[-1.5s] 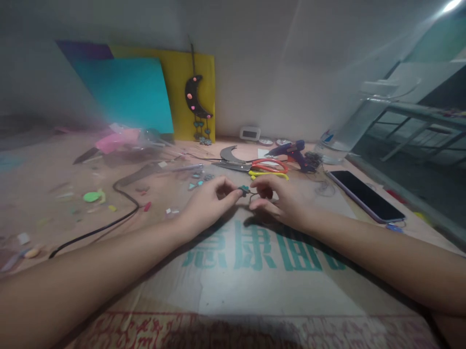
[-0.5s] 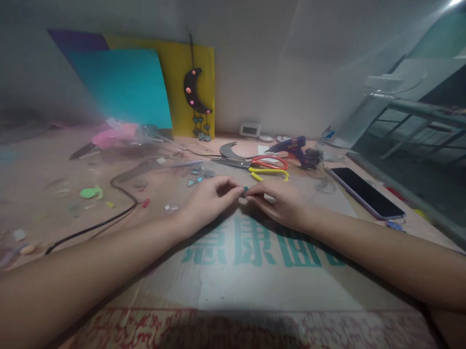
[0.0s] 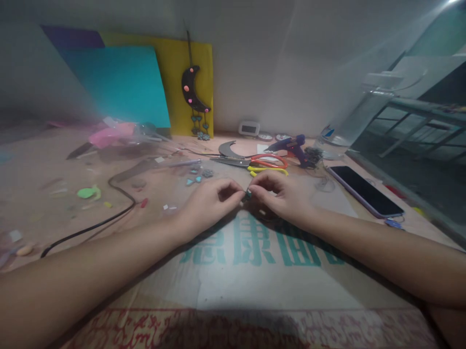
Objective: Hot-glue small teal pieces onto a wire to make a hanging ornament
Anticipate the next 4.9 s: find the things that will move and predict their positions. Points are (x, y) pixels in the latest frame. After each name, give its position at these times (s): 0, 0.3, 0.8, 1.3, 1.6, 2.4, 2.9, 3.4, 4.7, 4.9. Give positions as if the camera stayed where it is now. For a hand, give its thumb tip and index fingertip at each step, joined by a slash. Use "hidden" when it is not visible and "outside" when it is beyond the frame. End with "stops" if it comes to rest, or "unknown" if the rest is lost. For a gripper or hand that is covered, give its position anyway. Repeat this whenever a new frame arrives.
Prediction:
left hand: (242, 194)/(242, 199) (244, 190)/(241, 198) (243, 186)/(239, 195) (241, 189)/(243, 193) (247, 197)/(245, 186) (228, 180)/(231, 179) (242, 190)/(240, 192) (240, 187)/(242, 194) (242, 193)/(247, 193) (244, 194)/(248, 195)

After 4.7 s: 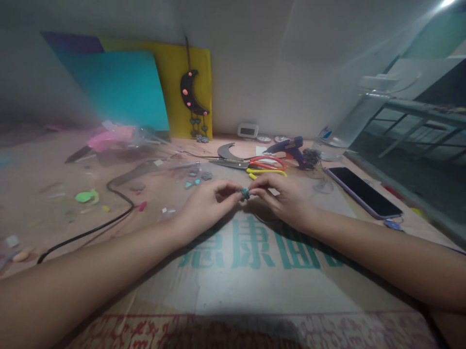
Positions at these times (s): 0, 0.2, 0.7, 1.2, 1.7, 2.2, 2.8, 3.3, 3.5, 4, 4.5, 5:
left hand: (241, 195)/(245, 195) (242, 197)/(247, 197) (245, 196)/(244, 201) (241, 193)/(240, 198) (238, 192)/(238, 197) (238, 192)/(237, 195) (238, 192)/(237, 196) (236, 188)/(234, 192) (236, 188)/(235, 193) stops
right hand: (251, 189)/(250, 193) (250, 190)/(251, 193) (248, 190)/(253, 194) (251, 188)/(251, 189) (247, 192)/(250, 186) (251, 183)/(249, 190) (257, 177)/(252, 186) (280, 159)/(270, 170) (271, 163)/(273, 157) (246, 192)/(253, 186) (247, 193)/(252, 198) (258, 183)/(260, 197)

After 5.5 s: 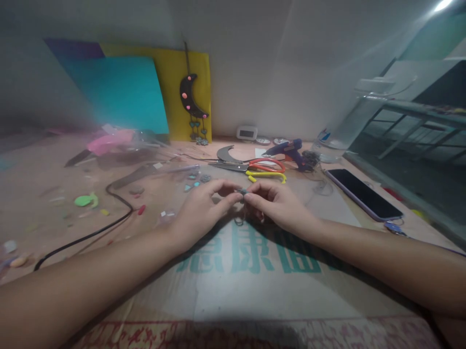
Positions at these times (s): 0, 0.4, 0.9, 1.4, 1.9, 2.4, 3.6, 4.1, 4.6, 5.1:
left hand: (238, 195)/(238, 191) (237, 195)/(238, 194) (237, 193)/(236, 200) (234, 192)/(233, 199) (237, 193)/(235, 199) (238, 196)/(236, 204) (238, 192)/(239, 198) (239, 193)/(234, 203) (230, 181)/(237, 191) (234, 190)/(233, 195)
right hand: (242, 196)/(248, 202) (244, 199)/(247, 204) (248, 193)/(249, 203) (240, 204)/(236, 191) (248, 191)/(240, 192) (243, 195)/(241, 195) (243, 191)/(250, 198) (241, 200)/(247, 204) (247, 186)/(251, 195) (252, 178)/(248, 192)

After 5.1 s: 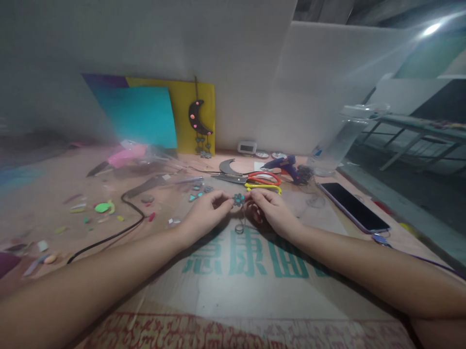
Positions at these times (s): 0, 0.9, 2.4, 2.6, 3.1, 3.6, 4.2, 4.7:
teal ornament pieces on a thin wire: (238, 200) (241, 199) (239, 204) (238, 205) (237, 208) stops
right hand: (248, 192)/(246, 203) (244, 196)/(249, 205) (241, 204)/(245, 208) (241, 204)/(244, 209) (240, 208)/(242, 211) stops

